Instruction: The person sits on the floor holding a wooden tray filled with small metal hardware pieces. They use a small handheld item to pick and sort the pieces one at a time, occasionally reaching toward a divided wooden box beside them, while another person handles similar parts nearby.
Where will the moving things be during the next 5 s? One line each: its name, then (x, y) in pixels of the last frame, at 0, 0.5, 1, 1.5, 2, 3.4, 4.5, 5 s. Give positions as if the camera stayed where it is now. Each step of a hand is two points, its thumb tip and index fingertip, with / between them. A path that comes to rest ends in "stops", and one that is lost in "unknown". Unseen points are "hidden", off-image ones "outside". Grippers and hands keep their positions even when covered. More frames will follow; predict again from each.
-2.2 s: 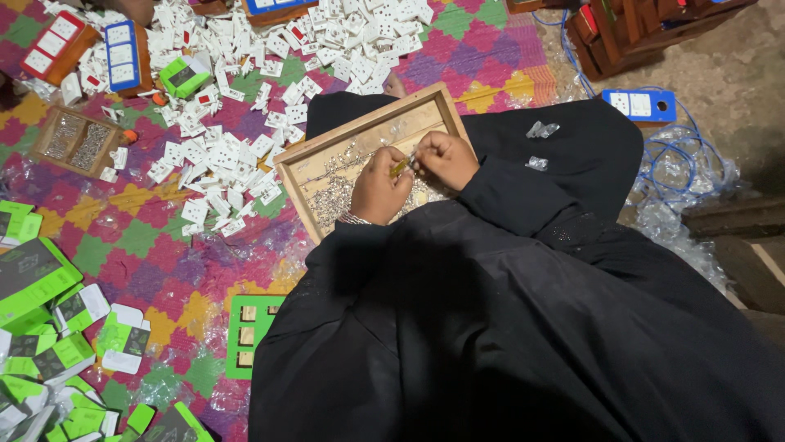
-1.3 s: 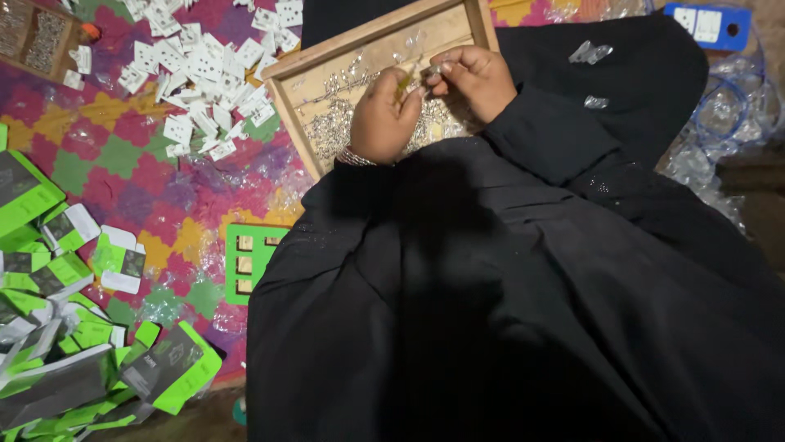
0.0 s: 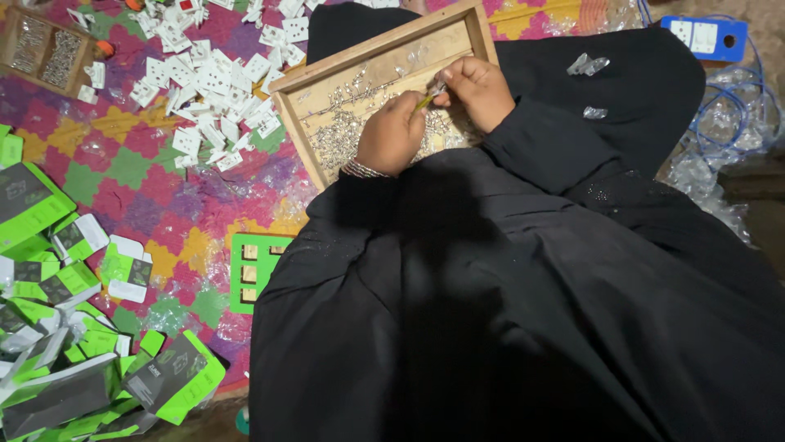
small yellow screwdriver: (424, 102) (426, 98) (422, 100) (418, 95) (416, 94) hidden (393, 107) (406, 101)
small clear plastic part: (438, 85) (431, 91) (426, 90) hidden hidden (428, 85) (411, 109) (413, 106)
left hand: (424, 110)/(422, 99) (421, 108)/(421, 95) (419, 107)/(419, 102) (420, 111)/(421, 106) (415, 112)/(416, 102) (419, 103)/(412, 94) (405, 109)/(403, 106) (401, 106)/(396, 99)
right hand: (448, 72)/(442, 82) (443, 83)/(438, 85) (432, 92)/(430, 83) (430, 94)/(428, 87) (429, 96)/(424, 86) (427, 93)/(422, 63) (417, 114)/(420, 113) (422, 115)/(425, 119)

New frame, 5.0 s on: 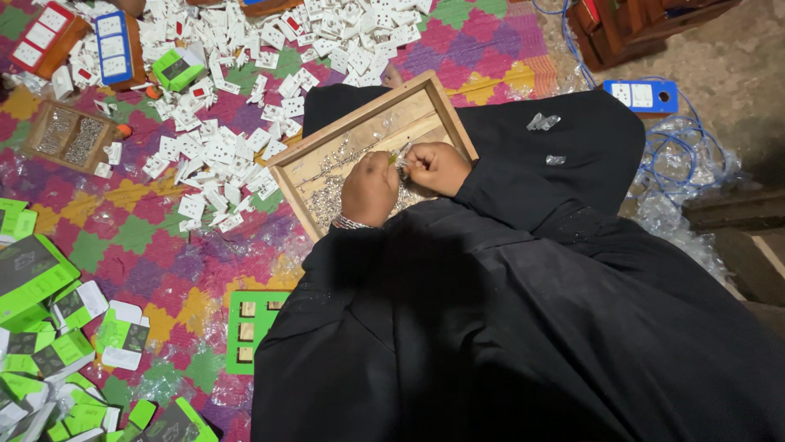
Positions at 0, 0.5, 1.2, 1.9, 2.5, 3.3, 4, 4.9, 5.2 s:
small yellow screwdriver: (395, 160) (385, 160) (389, 165) hidden hidden (372, 175) (375, 175) (381, 173) (388, 177)
left hand: (390, 164)/(386, 158) (383, 166)/(380, 160) (394, 167)/(391, 156) (336, 158)/(331, 159) (244, 186)/(218, 180) (384, 175)/(378, 163) (394, 179)/(385, 171) (390, 177)/(385, 160) (397, 174)/(394, 170)
right hand: (410, 171)/(413, 174) (409, 157)/(403, 155) (411, 164)/(401, 153) (403, 180)/(397, 171) (424, 190)/(419, 183) (410, 172)/(402, 161) (403, 171)/(394, 162) (410, 168)/(409, 168) (404, 172)/(407, 168)

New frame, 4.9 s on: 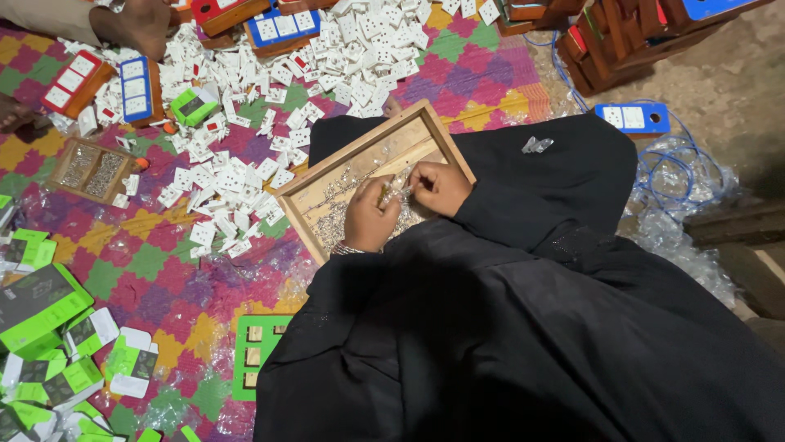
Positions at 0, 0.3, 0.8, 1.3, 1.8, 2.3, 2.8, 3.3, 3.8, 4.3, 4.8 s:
small yellow screwdriver: (386, 194) (393, 198) (396, 197) (404, 186) (409, 186) (410, 185) (407, 187) (404, 189) (401, 191) stops
small clear plastic part: (400, 187) (404, 192) (406, 189) (416, 178) (416, 183) (413, 183) (410, 182) (412, 184) (415, 186) (409, 185) (408, 185)
left hand: (395, 198)/(390, 182) (402, 195)/(399, 191) (405, 196)/(399, 191) (406, 193)/(403, 184) (406, 192)/(402, 186) (407, 191)/(404, 189) (406, 188)/(400, 185) (400, 182)/(396, 180) (413, 191)/(409, 188) (407, 192)/(401, 194) (406, 191)/(405, 196)
right hand: (414, 189)/(413, 189) (409, 193)/(411, 189) (412, 189)/(406, 189) (416, 163)/(418, 169) (422, 174)/(420, 177) (418, 179)/(418, 178) (415, 183)/(419, 187) (423, 204)/(427, 207) (419, 199)/(421, 194) (416, 191)/(419, 193) (412, 194)/(416, 195)

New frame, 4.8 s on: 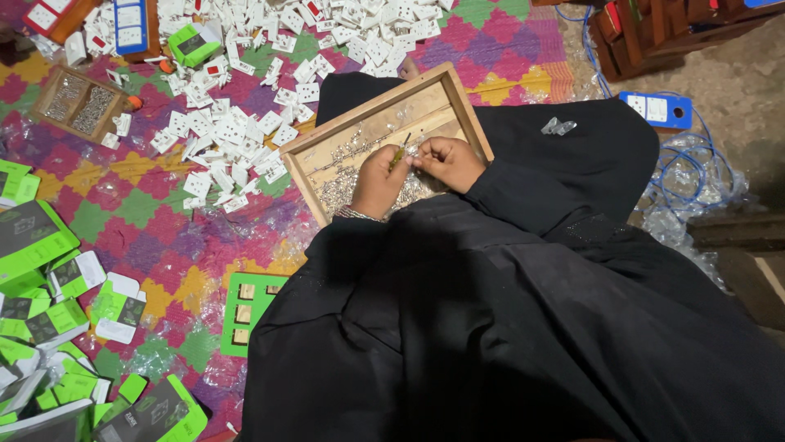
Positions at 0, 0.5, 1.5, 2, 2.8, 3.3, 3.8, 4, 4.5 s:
small yellow screwdriver: (399, 156) (399, 159) (401, 161) (401, 159) hidden hidden (372, 160) hidden hidden
left hand: (409, 158)/(407, 164) (408, 161)/(404, 159) (404, 166)/(401, 158) (408, 162)/(401, 156) (346, 156)/(344, 149) (341, 166)/(345, 157) (382, 160)/(378, 165) (290, 153)/(287, 149) (385, 196)/(384, 190)
right hand: (414, 162)/(418, 164) (414, 160)/(419, 161) (421, 158)/(418, 160) (418, 159)/(419, 158) (447, 148)/(445, 139) (433, 205)/(432, 203) (433, 199)/(429, 194) (435, 209)/(427, 202) (438, 215)/(419, 214)

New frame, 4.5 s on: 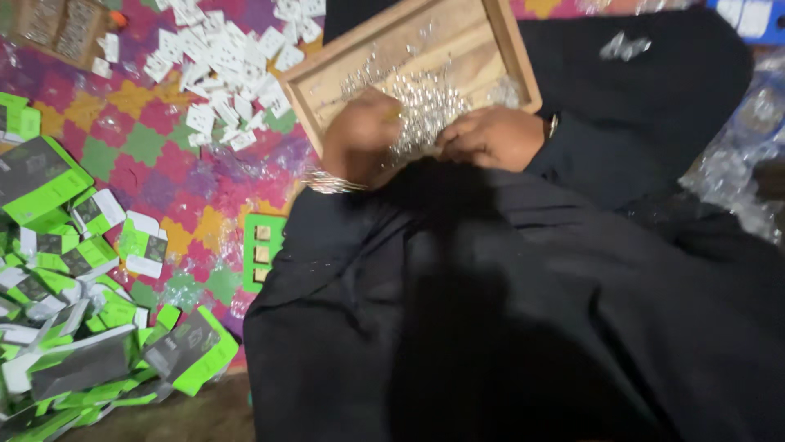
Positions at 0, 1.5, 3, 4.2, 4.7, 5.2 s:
small yellow screwdriver: hidden (420, 103) (423, 109) (447, 95) (442, 88) (428, 78)
small clear plastic part: hidden (442, 101) (440, 102) (462, 86) (450, 83) (454, 78)
left hand: (405, 139)/(403, 132) (440, 103)/(437, 100) (436, 107)/(434, 107) (444, 106)/(445, 91) (437, 100)/(436, 89) (442, 97)/(440, 95)
right hand: (463, 160)/(442, 159) (456, 98)/(452, 102) (447, 105)/(449, 105) (468, 69)/(466, 76) (456, 77)/(454, 78) (450, 90)/(447, 88)

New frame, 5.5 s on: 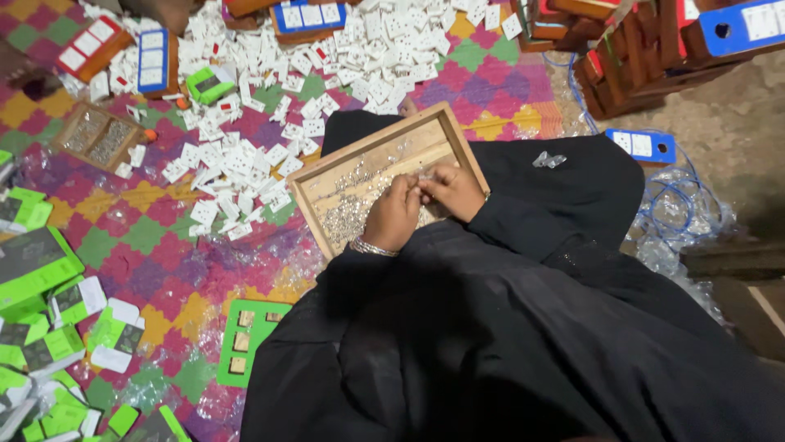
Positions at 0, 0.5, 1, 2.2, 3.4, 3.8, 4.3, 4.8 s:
small yellow screwdriver: (395, 178) (383, 169) (398, 193) (398, 188) hidden hidden (386, 190) (397, 199)
small clear plastic part: (424, 180) (419, 187) (414, 194) (409, 184) hidden hidden hidden hidden
left hand: (416, 190)/(412, 183) (388, 176)/(385, 171) (405, 195)/(401, 192) (399, 193)/(396, 187) (343, 193)/(328, 203) (256, 224)/(244, 217) (402, 189)/(394, 181) (409, 201)/(403, 198)
right hand: (419, 181)/(419, 179) (414, 223)/(414, 220) (413, 199)/(414, 200) (415, 187)/(420, 191) (442, 210)/(439, 199) (440, 214)/(438, 207) (426, 191)/(422, 184) (416, 195)/(411, 184)

